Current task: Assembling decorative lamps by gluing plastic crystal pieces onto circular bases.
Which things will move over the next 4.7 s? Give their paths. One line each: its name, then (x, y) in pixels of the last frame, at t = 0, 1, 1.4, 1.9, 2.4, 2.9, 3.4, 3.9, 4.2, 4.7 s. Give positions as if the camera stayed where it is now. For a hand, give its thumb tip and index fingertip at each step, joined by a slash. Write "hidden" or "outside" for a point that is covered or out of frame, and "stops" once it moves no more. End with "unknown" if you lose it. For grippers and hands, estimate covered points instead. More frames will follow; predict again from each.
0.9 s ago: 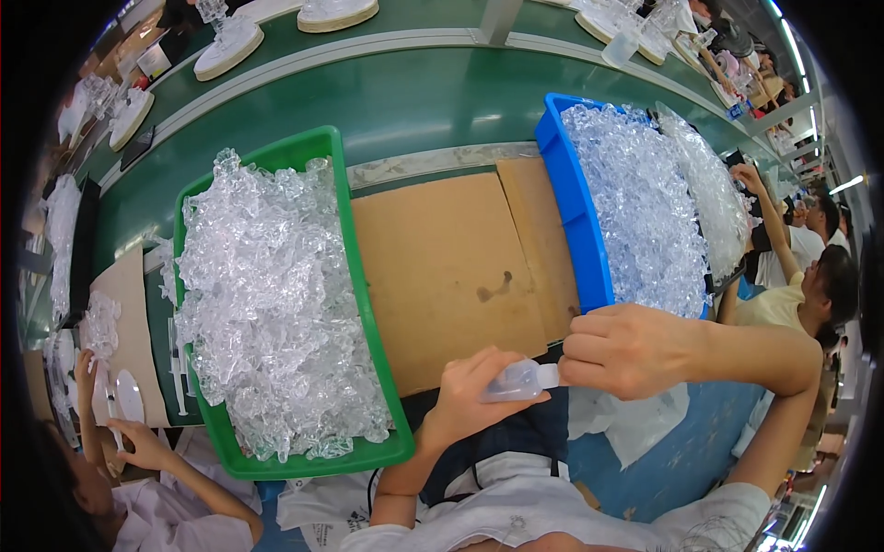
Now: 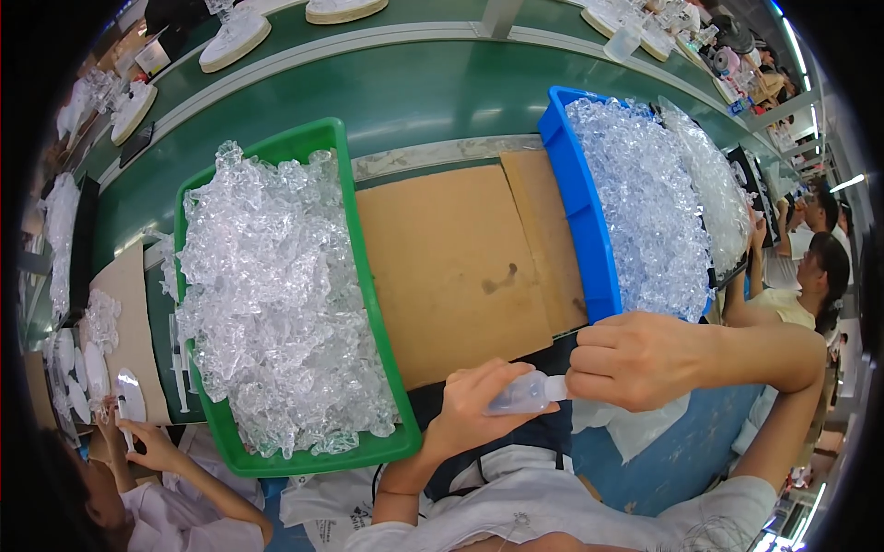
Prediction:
small translucent glue bottle with yellow tip: (526, 392) (512, 314) (499, 309) (468, 302) (473, 310) (478, 318) (497, 294) (530, 216) (536, 221) (555, 223)
left hand: (548, 405)/(526, 370) (500, 331)/(506, 274) (490, 325)/(485, 271) (467, 312)/(449, 267) unknown
right hand: (594, 391)/(584, 379) (547, 250)/(513, 217) (553, 247)/(544, 208) (653, 273)/(644, 302) (735, 281)/(683, 227) (698, 278)/(694, 333) (697, 317)/(683, 314) (706, 297)/(670, 260) (703, 300)/(665, 265) (685, 336)/(627, 321)

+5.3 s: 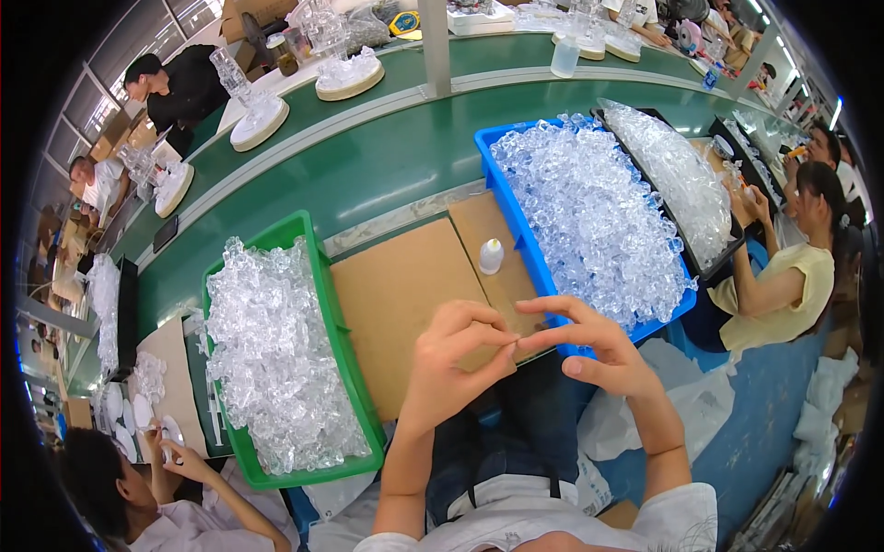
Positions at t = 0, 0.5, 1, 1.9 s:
left hand: (504, 347)/(510, 339) (396, 410)/(482, 364) outside outside
right hand: (568, 372)/(526, 348) (585, 338)/(539, 311) (596, 338)/(553, 316) (357, 438)/(345, 419)

